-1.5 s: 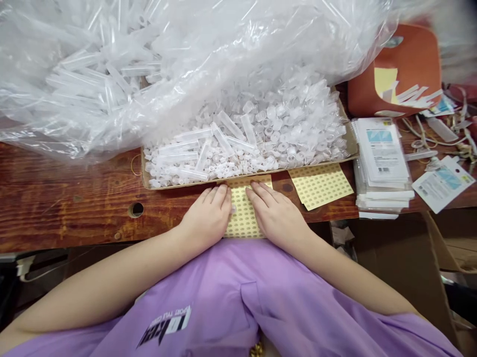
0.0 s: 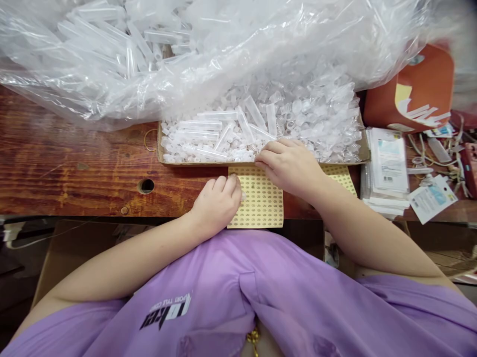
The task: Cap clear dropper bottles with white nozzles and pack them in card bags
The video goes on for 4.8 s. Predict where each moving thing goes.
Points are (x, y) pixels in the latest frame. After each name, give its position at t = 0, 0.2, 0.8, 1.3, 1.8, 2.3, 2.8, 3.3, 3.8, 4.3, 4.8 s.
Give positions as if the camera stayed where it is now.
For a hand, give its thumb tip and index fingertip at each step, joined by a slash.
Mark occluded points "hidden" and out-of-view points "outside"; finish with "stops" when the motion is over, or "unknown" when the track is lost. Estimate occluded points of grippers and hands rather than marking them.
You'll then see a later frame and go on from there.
clear plastic dropper bottle: (243, 196) (244, 199) (246, 208) (248, 216) hidden hidden hidden hidden (241, 194) (244, 196) (236, 195)
left hand: (236, 194)/(237, 180) (236, 193)/(238, 180) (247, 208)/(250, 200) (247, 209)/(252, 201) (248, 210)/(252, 202) (246, 208)/(256, 204) (246, 207)/(254, 203) (246, 206)/(256, 197) (253, 196)/(257, 194) (262, 195)/(265, 196) (249, 194)/(254, 196)
right hand: (258, 161)/(260, 164) (259, 160)/(258, 163) (259, 187)/(256, 185) (259, 187)/(255, 187) (260, 190)/(254, 187) (260, 190)/(257, 188) (261, 186)/(260, 188) (260, 184)/(261, 187) (263, 186)/(263, 190) (265, 191)/(266, 194) (263, 191)/(266, 195)

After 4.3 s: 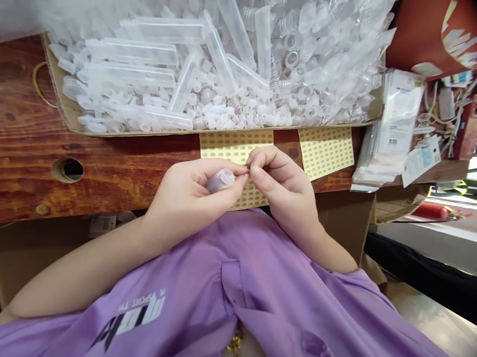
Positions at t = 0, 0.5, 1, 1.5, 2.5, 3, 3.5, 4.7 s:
clear plastic dropper bottle: (221, 180) (209, 180) (181, 170) (190, 175) (185, 176) (164, 169) (182, 189) hidden
tiny gold oval sticker: (248, 169) (233, 169) (218, 163) (220, 169) (217, 169) (213, 162) (239, 167) hidden
left hand: (245, 179)/(250, 179) (227, 177)/(234, 178) (216, 169)/(219, 166) (217, 176)/(222, 174) (212, 179)/(220, 174) (209, 175)/(218, 165) (238, 192)/(253, 175) unknown
right hand: (250, 172)/(251, 176) (247, 171)/(251, 178) (244, 161)/(244, 162) (239, 161)/(240, 165) (240, 161)/(245, 162) (255, 159)/(257, 156) (240, 177)/(250, 173) unknown

